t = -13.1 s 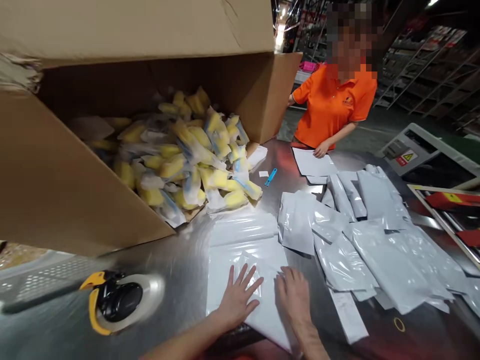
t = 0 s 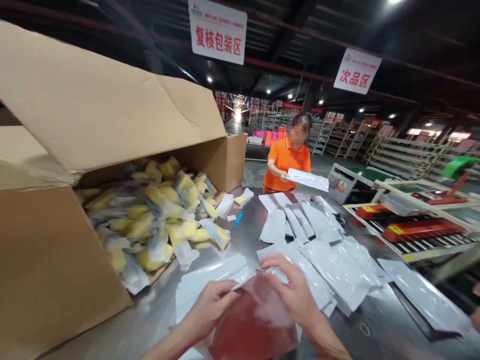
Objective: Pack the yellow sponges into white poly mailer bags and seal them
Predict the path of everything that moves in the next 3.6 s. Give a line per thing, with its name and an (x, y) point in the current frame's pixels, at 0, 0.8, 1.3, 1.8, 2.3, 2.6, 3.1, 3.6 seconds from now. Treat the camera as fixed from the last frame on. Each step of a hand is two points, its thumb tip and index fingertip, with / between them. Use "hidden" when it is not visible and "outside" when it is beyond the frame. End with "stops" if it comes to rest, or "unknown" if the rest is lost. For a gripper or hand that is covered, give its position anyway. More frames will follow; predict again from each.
white poly mailer bag: (251, 320) (226, 296) outside (222, 353) (231, 346) (234, 351) (226, 341) (217, 347)
right hand: (274, 268)/(271, 267) (258, 315)/(253, 316) unknown

